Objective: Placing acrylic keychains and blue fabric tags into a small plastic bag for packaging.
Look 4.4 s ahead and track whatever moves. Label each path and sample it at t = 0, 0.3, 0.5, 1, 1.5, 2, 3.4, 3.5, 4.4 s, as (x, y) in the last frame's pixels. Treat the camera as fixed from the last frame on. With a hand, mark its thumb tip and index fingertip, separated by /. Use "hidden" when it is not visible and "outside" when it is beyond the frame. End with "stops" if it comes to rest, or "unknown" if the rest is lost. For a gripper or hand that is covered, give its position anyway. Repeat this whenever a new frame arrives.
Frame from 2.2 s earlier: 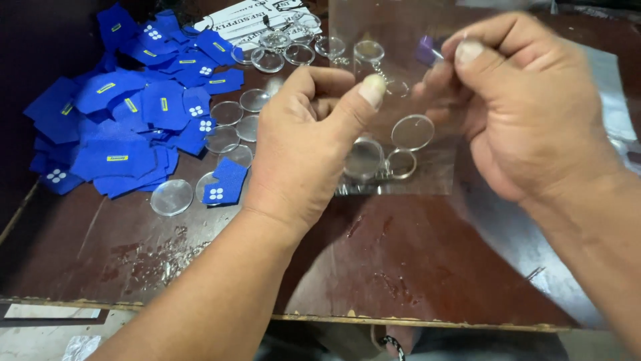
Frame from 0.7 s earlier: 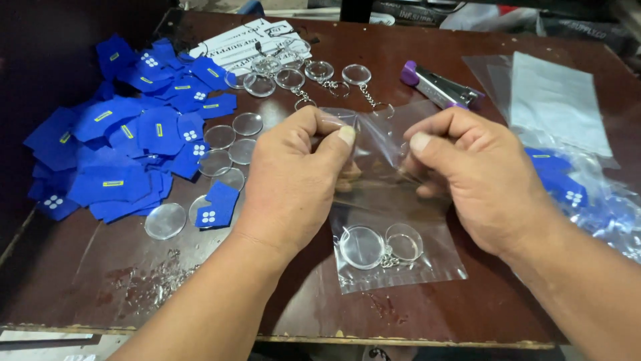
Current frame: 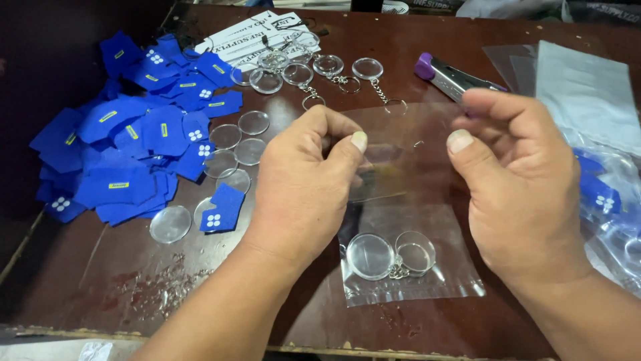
clear plastic bag with keychain: (409, 206) (396, 207) (384, 207) (381, 204) (390, 209) (386, 210) (391, 209) (392, 209) (401, 209)
blue fabric tag with white dots: (222, 210) (222, 210) (222, 210) (222, 210) (222, 210) hidden (200, 171) (262, 160) (369, 179)
left hand: (356, 143)/(360, 151) (352, 143)/(357, 152) (344, 143)/(345, 155) (342, 134)/(345, 146) (349, 146)/(352, 150) (225, 181)/(214, 183) (227, 164)/(219, 168) (289, 168)/(285, 170) (368, 182)/(365, 196)
right hand: (457, 137)/(467, 99) (441, 144)/(449, 104) (454, 126)/(461, 77) (396, 107)/(407, 47) (425, 137)/(425, 136) (419, 142)/(416, 147) (423, 142)/(420, 150) (425, 142)/(419, 150) (423, 137)/(425, 148)

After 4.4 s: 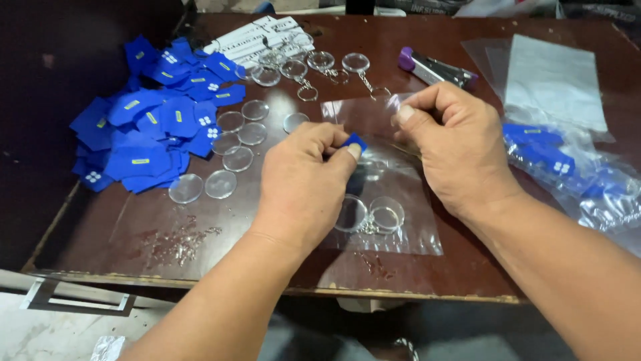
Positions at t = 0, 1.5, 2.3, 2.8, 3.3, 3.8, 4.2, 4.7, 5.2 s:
clear plastic bag with keychain: (383, 175) (383, 177) (381, 179) (380, 172) (386, 177) (386, 165) (382, 163) (372, 178) (371, 181)
blue fabric tag with white dots: (353, 145) (352, 143) (350, 145) (359, 148) (360, 150) (366, 132) (360, 121) (364, 136) (362, 129)
left hand: (353, 150)/(351, 163) (351, 149)/(351, 158) (351, 150)/(352, 159) (359, 154)/(362, 159) (362, 154)/(359, 160) (372, 128)/(358, 146) (363, 122)/(360, 143) (363, 143)/(375, 145) (364, 134)/(374, 134)
right hand: (399, 112)/(401, 120) (397, 112)/(396, 123) (397, 116)/(395, 125) (397, 108)/(397, 114) (401, 109)/(400, 113) (435, 91)/(423, 106) (418, 111)/(430, 69) (366, 139)/(365, 124) (367, 152)/(375, 119)

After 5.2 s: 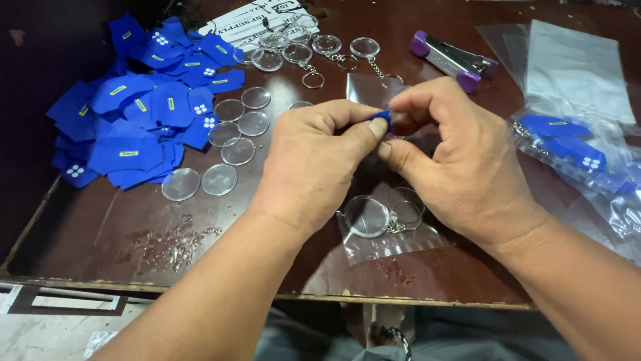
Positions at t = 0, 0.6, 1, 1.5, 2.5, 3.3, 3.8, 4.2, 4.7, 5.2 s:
clear plastic bag with keychain: (389, 178) (396, 196) (383, 164) (380, 167) (383, 159) (389, 156) (390, 154) (388, 155) stops
blue fabric tag with white dots: (381, 120) (419, 98) (443, 84) (452, 81) (439, 90) (405, 117) (412, 114) (460, 81) (440, 44) (415, 62)
left hand: (382, 125)/(393, 126) (389, 134)/(398, 145) (356, 129)/(368, 114) (347, 118)/(322, 77) (354, 105)/(361, 90) (359, 100)/(365, 101) (357, 101)/(360, 108) (359, 102)/(361, 111) (363, 105)/(366, 115) (365, 103)/(363, 118)
right hand: (384, 146)/(394, 109) (398, 132)/(392, 134) (456, 92)/(471, 87) (460, 91)/(471, 78) (445, 93)/(453, 87) (419, 117)/(416, 119) (425, 112)/(421, 113) (472, 81)/(477, 82) (450, 47)/(462, 46) (430, 61)/(433, 61)

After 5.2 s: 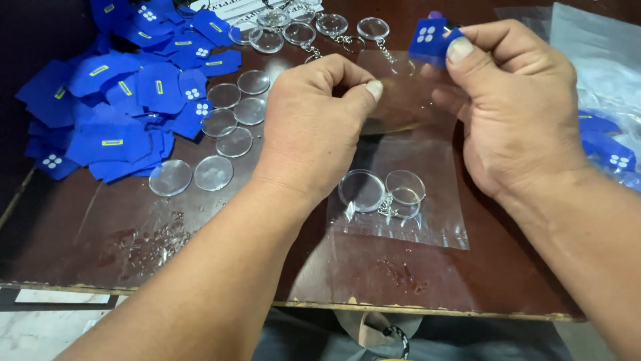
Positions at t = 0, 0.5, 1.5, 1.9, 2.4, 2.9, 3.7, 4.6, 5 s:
blue fabric tag with white dots: (434, 43) (450, 45) (451, 52) (428, 67) (445, 55) (438, 60) (441, 57) (442, 59) (426, 69)
left hand: (375, 89)/(373, 106) (370, 89)/(371, 103) (377, 100)/(385, 107) (377, 97)/(382, 107) (379, 100)/(387, 108) (376, 96)/(381, 107) stops
right hand: (450, 42)/(454, 43) (466, 45)/(470, 46) (471, 48)/(470, 51) (446, 61)/(445, 68) (463, 50)/(460, 54) (454, 54)/(456, 59) (460, 50)/(463, 53) (458, 53)/(461, 56) (444, 63)/(446, 75)

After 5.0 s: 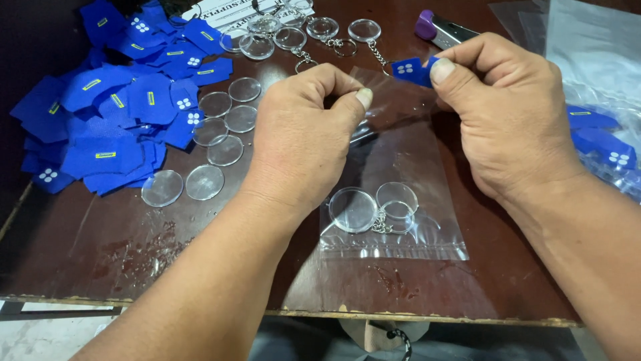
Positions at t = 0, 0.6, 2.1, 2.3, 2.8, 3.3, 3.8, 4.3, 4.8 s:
blue fabric tag with white dots: (414, 71) (415, 76) (436, 59) (422, 72) (420, 72) (428, 64) (426, 64) (430, 61) (416, 72)
right hand: (432, 64)/(434, 77) (431, 64)/(432, 75) (456, 52)/(456, 59) (439, 60)/(439, 69) (437, 61)/(436, 70) (445, 53)/(445, 60) (444, 53)/(444, 56) (447, 53)/(449, 55) (435, 62)/(433, 76)

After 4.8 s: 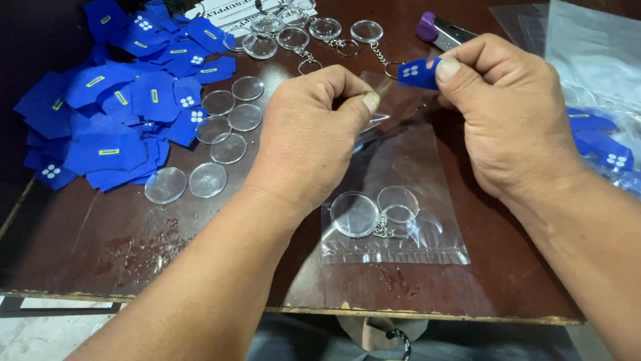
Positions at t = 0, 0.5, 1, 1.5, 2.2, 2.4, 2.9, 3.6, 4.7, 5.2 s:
clear plastic bag with keychain: (396, 168) (395, 170) (394, 170) (393, 170) (390, 170) (390, 169) (390, 161) (400, 173) (400, 182) (400, 182)
blue fabric tag with white dots: (419, 73) (421, 73) (416, 77) (415, 77) (437, 59) (454, 45) (416, 84) (449, 60) (431, 70) (426, 72)
left hand: (370, 101)/(371, 118) (371, 102)/(371, 115) (369, 101)/(370, 117) (369, 100)/(369, 114) (347, 98)/(357, 100) (349, 98)/(359, 94) (346, 89)/(349, 87) (354, 108)/(365, 105) (363, 108)/(371, 107) (364, 102)/(369, 109)
right hand: (437, 63)/(436, 77) (440, 62)/(439, 77) (435, 68)/(436, 83) (435, 69)/(436, 85) (449, 64)/(453, 52) (468, 53)/(470, 48) (427, 77)/(430, 71) (468, 52)/(472, 58) (443, 61)/(451, 64) (441, 62)/(446, 67)

